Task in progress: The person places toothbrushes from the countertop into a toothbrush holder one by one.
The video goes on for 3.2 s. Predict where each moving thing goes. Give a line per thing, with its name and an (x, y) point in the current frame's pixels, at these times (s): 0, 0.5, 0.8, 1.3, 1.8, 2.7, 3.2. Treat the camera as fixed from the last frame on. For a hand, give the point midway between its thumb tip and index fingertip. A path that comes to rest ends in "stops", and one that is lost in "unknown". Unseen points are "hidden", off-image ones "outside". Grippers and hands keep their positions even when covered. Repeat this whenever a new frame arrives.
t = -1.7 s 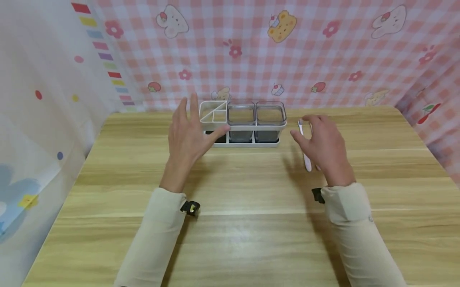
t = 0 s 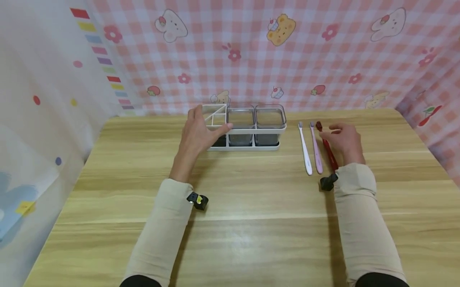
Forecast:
red toothbrush: (328, 147) (328, 148) (328, 148) (328, 148) (329, 137) (321, 111) (311, 96)
right hand: (320, 130) (317, 137) (317, 140) (321, 136) (325, 124) (322, 103) (314, 88)

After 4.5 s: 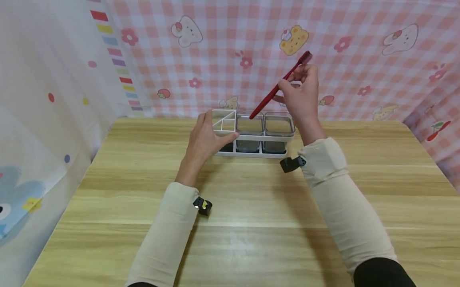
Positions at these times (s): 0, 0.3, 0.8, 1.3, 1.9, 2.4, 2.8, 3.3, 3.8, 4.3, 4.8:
red toothbrush: (280, 86) (268, 89) (259, 91) (252, 92) (244, 96) (239, 100) (237, 107) (236, 112) (234, 118) (234, 120) (233, 122)
right hand: (283, 80) (273, 81) (262, 83) (254, 85) (246, 88) (240, 95) (237, 101) (236, 106) (234, 112) (234, 116) (236, 111)

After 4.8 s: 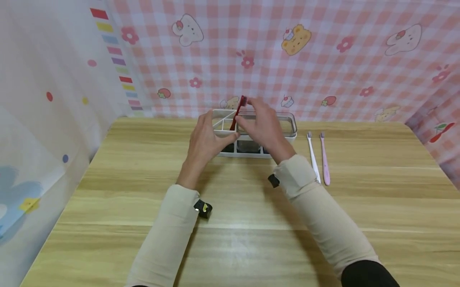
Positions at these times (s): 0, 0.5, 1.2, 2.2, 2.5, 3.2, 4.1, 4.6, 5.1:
pink toothbrush: (325, 159) (325, 159) (325, 159) (325, 159) (325, 159) (324, 159) (339, 147) (335, 139) (332, 128)
right hand: (237, 111) (255, 112) (294, 109) (318, 129) (317, 134) (317, 145) (335, 133) (335, 128) (333, 118)

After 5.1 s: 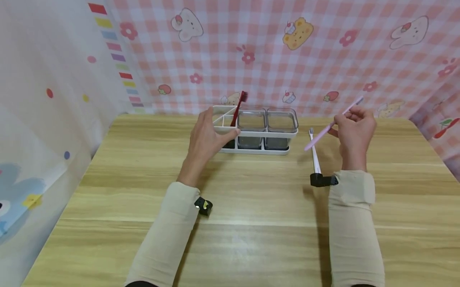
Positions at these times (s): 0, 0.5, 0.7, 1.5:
pink toothbrush: (333, 124) (322, 111) (320, 105) (304, 86)
right hand: (335, 114) (325, 101) (323, 96) (310, 78)

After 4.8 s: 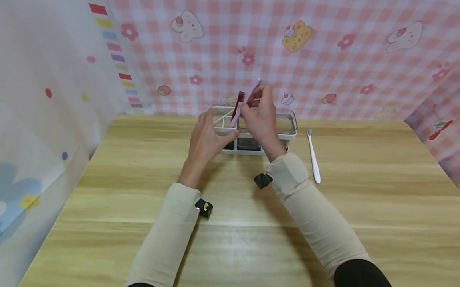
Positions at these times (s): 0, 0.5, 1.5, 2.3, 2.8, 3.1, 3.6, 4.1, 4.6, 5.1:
pink toothbrush: (243, 106) (242, 110) (238, 114) (235, 119) stops
right hand: (246, 101) (244, 104) (240, 109) (237, 113) (237, 115) (239, 112) (257, 117) (278, 113) (296, 110) (306, 115)

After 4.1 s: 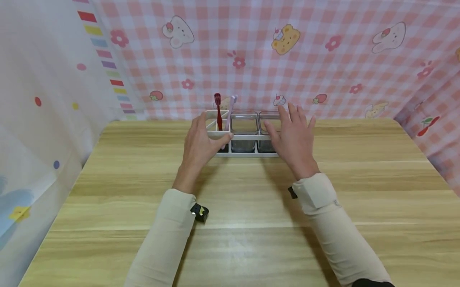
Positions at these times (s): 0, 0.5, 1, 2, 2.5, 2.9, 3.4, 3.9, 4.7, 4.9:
white toothbrush: (307, 156) (307, 156) (307, 156) (307, 156) (306, 156) (308, 156) (309, 153) (309, 150) (313, 123) (313, 120)
right hand: (270, 115) (287, 111) (298, 116) (298, 139) (300, 145) (302, 144) (305, 143) (306, 141) (315, 117) (315, 113)

